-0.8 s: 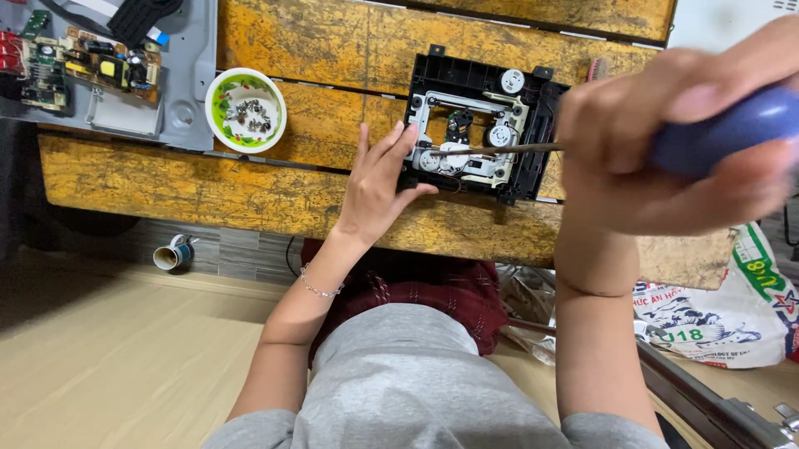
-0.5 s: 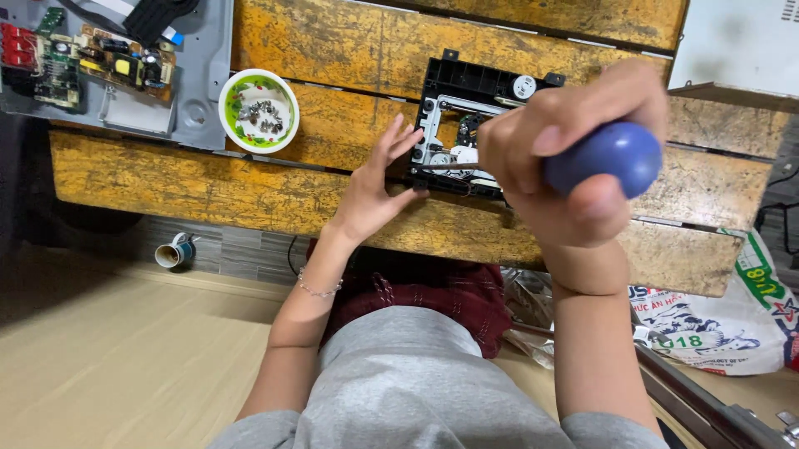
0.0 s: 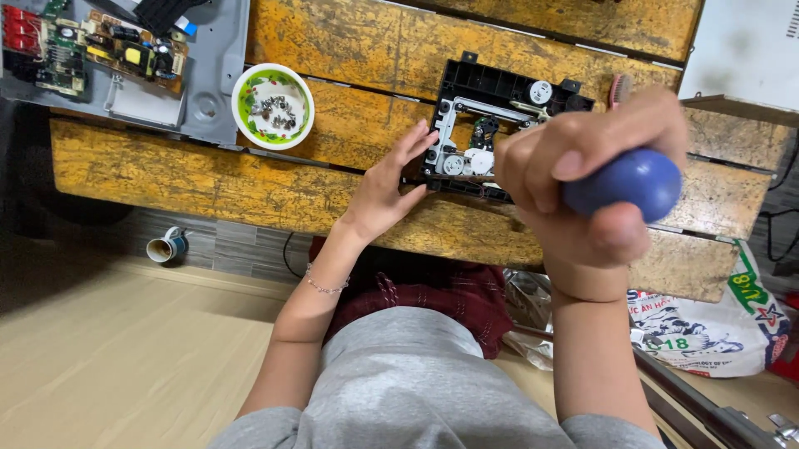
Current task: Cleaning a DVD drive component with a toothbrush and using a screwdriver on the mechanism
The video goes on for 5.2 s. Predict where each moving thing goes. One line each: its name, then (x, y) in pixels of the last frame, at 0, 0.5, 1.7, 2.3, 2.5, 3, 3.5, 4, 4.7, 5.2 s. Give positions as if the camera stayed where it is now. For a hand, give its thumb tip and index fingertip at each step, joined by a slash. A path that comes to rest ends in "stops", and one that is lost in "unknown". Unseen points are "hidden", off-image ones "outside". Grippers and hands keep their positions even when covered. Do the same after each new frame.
blue-handled screwdriver: (621, 185) (651, 198) (465, 240) (499, 194) (514, 162) (470, 182) (580, 225) (466, 171) (541, 228) (504, 139)
left hand: (427, 187)/(420, 124) (427, 188)/(430, 133) (435, 188)/(436, 138) (429, 188)/(433, 148) (430, 187)/(433, 143) (422, 176)/(413, 183) (426, 184)/(438, 137) (428, 184)/(424, 154) (431, 184)/(439, 134) (426, 186)/(435, 139)
right hand: (622, 216)/(574, 186) (633, 221)/(591, 194) (501, 228)/(430, 244) (519, 193)/(446, 192) (532, 142)/(472, 191) (502, 190)/(431, 177) (586, 282)/(574, 280) (479, 229)/(412, 174) (644, 233)/(525, 270) (553, 130)/(483, 99)

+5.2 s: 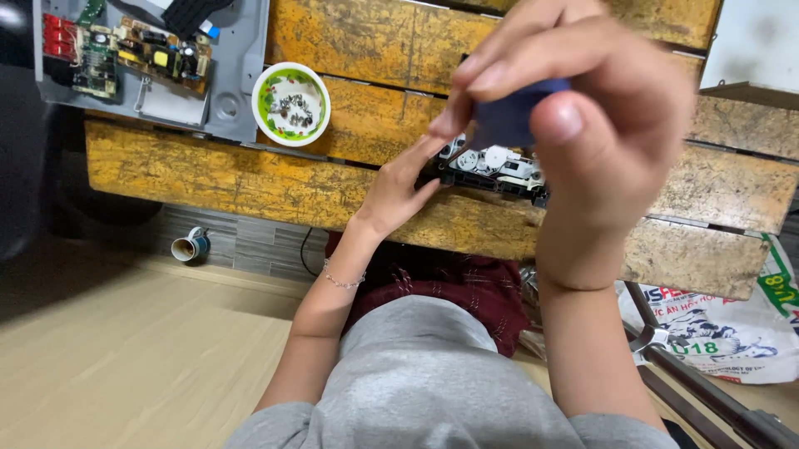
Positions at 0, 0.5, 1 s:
blue-handled screwdriver: (512, 116) (463, 226) (460, 166)
left hand: (440, 179)/(449, 132) (452, 192)/(448, 137) (440, 178)/(436, 161)
right hand: (561, 102)/(491, 78) (475, 303)/(430, 243) (445, 204)/(426, 222)

